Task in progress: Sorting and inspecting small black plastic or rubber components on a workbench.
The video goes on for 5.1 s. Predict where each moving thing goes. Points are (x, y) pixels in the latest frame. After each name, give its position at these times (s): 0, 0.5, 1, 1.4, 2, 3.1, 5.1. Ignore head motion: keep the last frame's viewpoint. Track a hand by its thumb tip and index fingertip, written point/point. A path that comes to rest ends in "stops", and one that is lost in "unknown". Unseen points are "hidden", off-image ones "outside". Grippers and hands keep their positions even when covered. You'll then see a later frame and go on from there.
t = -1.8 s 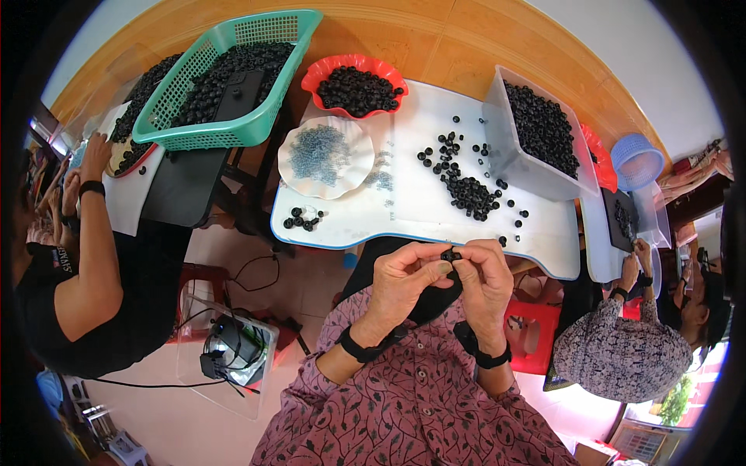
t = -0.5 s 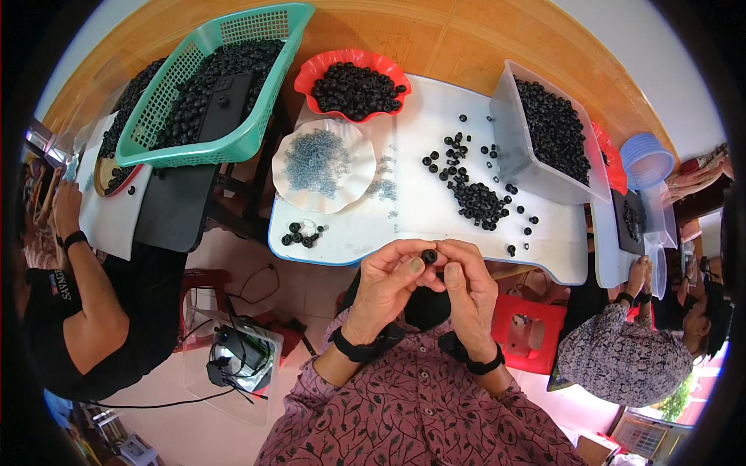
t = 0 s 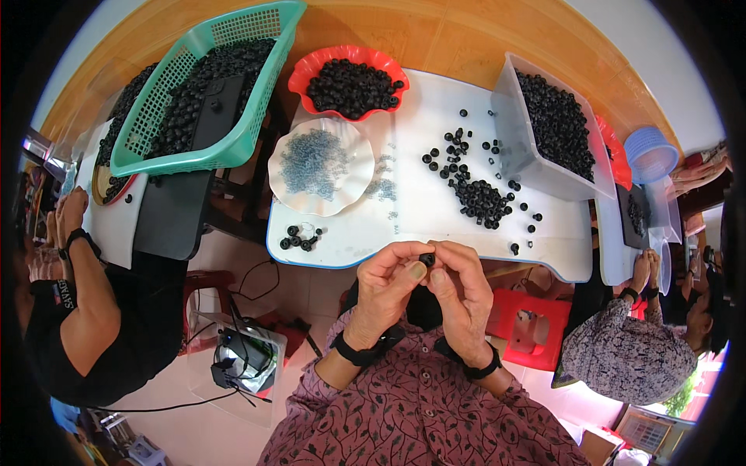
round black plastic cap: (427, 259) (431, 255) (434, 251) (437, 254) (442, 259) (441, 265) (437, 257)
left hand: (419, 267)/(427, 246) (438, 265)/(441, 248) (426, 253)/(436, 241) (434, 262)/(441, 249) (447, 272)/(446, 247) (446, 277)/(442, 257) (432, 266)/(438, 246)
right hand: (437, 274)/(439, 248) (430, 261)/(433, 236) (449, 257)/(448, 230) (450, 261)/(444, 249) (456, 264)/(457, 251) (454, 261)/(458, 269) (456, 265)/(457, 252)

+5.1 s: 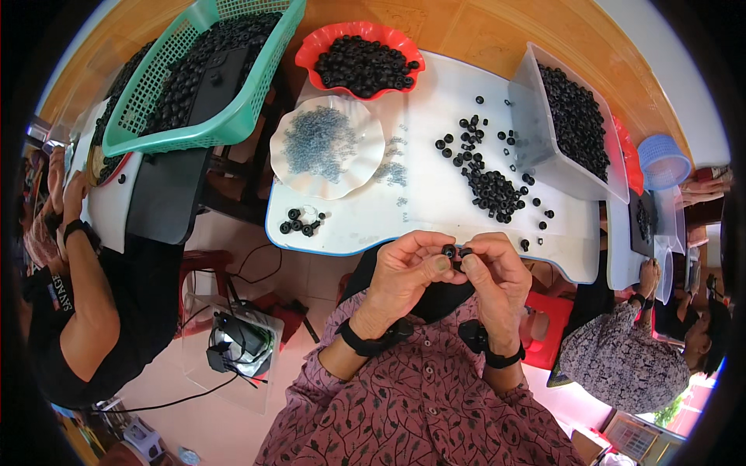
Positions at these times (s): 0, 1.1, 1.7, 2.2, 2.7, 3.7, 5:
round black plastic cap: (449, 250) (448, 254) (450, 259) (452, 255) (455, 256) hidden (467, 259)
small black plastic insert: (465, 252) (461, 256) (459, 262) (459, 259) (461, 259) hidden (479, 259)
left hand: (443, 260)/(450, 239) (447, 266)/(449, 243) (443, 262)/(450, 248) (442, 256)/(450, 243) (444, 255)/(454, 244) (443, 250)/(451, 242) (464, 271)/(470, 248)
right hand: (468, 260)/(470, 247) (462, 262)/(468, 255) (461, 269)/(472, 260) (457, 269)/(470, 258) (459, 268)/(470, 258) (454, 267)/(458, 250) (481, 268)/(482, 254)

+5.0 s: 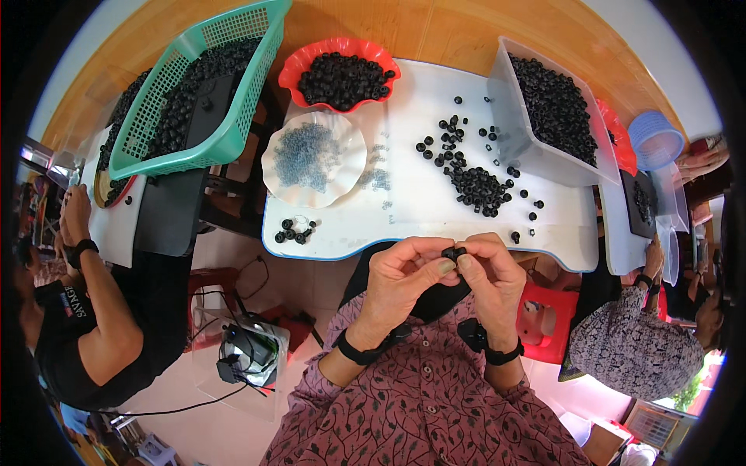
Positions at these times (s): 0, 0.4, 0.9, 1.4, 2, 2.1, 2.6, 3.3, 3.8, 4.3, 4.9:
round black plastic cap: (448, 253) (453, 257) (459, 265) (461, 263) (465, 260) (464, 258) (457, 248) (455, 250) (454, 250) (452, 248) (448, 246)
small black plastic insert: (460, 252) (466, 257) (475, 265) (475, 264) (477, 259) (476, 257) (465, 248) (463, 249) (462, 251) (459, 252) (456, 249)
left hand: (445, 264)/(450, 242) (445, 266)/(454, 245) (448, 272)/(460, 253) (446, 266)/(461, 252) (453, 263)/(465, 249) (452, 262)/(464, 248) (447, 253)/(457, 238) (443, 251)/(452, 237) (441, 251)/(450, 239) stops
right hand: (463, 260)/(462, 246) (469, 265)/(468, 253) (477, 273)/(474, 261) (479, 271)/(476, 258) (479, 267)/(478, 253) (477, 266)/(476, 252) (467, 256)/(467, 242) (465, 256)/(466, 242) (463, 257)/(465, 243) (461, 255)/(463, 243) (456, 252)/(460, 242)

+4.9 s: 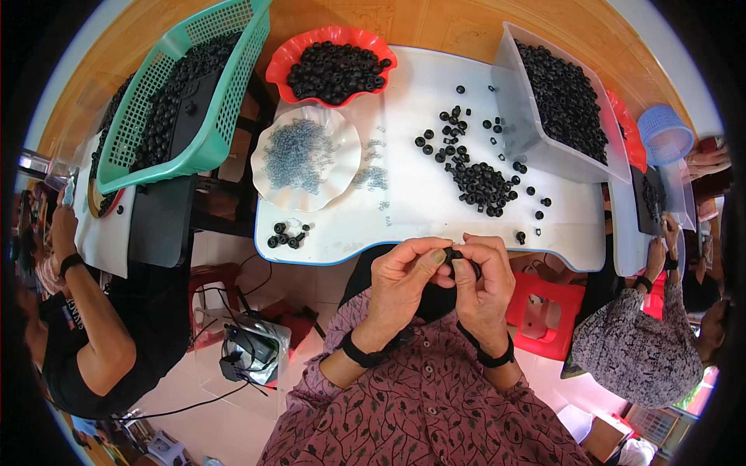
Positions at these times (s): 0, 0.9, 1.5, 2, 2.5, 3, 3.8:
round black plastic cap: (449, 253) (439, 253) (431, 257) (423, 260) (416, 244) (372, 126) hidden
left hand: (439, 254)/(447, 242) (440, 259)/(442, 244) (421, 267)/(430, 246) (413, 267)/(426, 248) (399, 237)/(418, 233) (348, 116)/(370, 123) (333, 221)/(340, 214)
right hand: (457, 259)/(462, 249) (452, 263)/(454, 249) (403, 269)/(427, 233) (396, 275)/(420, 232) (404, 269)/(428, 231) (422, 262)/(431, 238) (439, 254)/(442, 244)

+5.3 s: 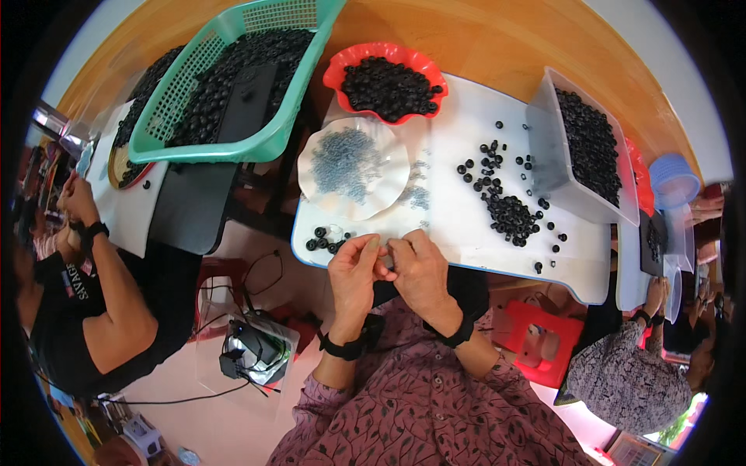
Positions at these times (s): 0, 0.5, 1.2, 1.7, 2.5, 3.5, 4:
tiny translucent bluish ring: hidden hidden (450, 250) (473, 241) (481, 239) stops
left hand: (374, 241)/(379, 237) (405, 255)/(410, 248) (446, 250)/(447, 245) (457, 210)/(459, 202) (461, 228)/(477, 210) (475, 232)/(473, 209) (481, 227)/(484, 213)
right hand: (394, 256)/(395, 245) (420, 256)/(417, 258) (464, 251)/(450, 260) (475, 247)/(473, 246) (483, 245)/(484, 244) stops

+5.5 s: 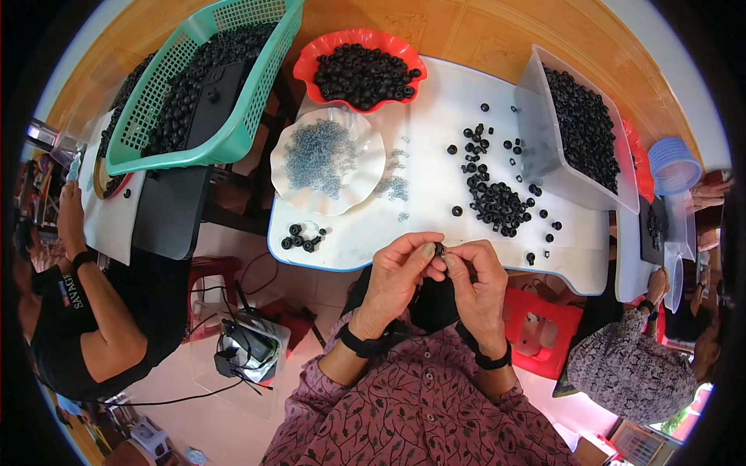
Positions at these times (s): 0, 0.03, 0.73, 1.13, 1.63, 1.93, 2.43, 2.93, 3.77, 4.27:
small black plastic insert: hidden hidden hidden hidden hidden (461, 236) (456, 245) (455, 248) (444, 266) (436, 265)
left hand: (428, 247)/(439, 235) (429, 248)/(439, 236) (431, 260)/(443, 252) (428, 255)/(441, 247) (428, 255)/(441, 247) (431, 253)/(445, 237) (439, 260)/(450, 240) (435, 260)/(448, 242) (420, 253)/(434, 239) (423, 257)/(431, 242)
right hand: (453, 258)/(455, 253) (453, 258)/(455, 253) (448, 261)/(451, 261) (479, 210)/(479, 206) (478, 218)/(476, 207) (466, 244)/(466, 233) (461, 252)/(466, 232) (459, 254)/(461, 238) (447, 269)/(451, 259) (440, 268)/(442, 258)

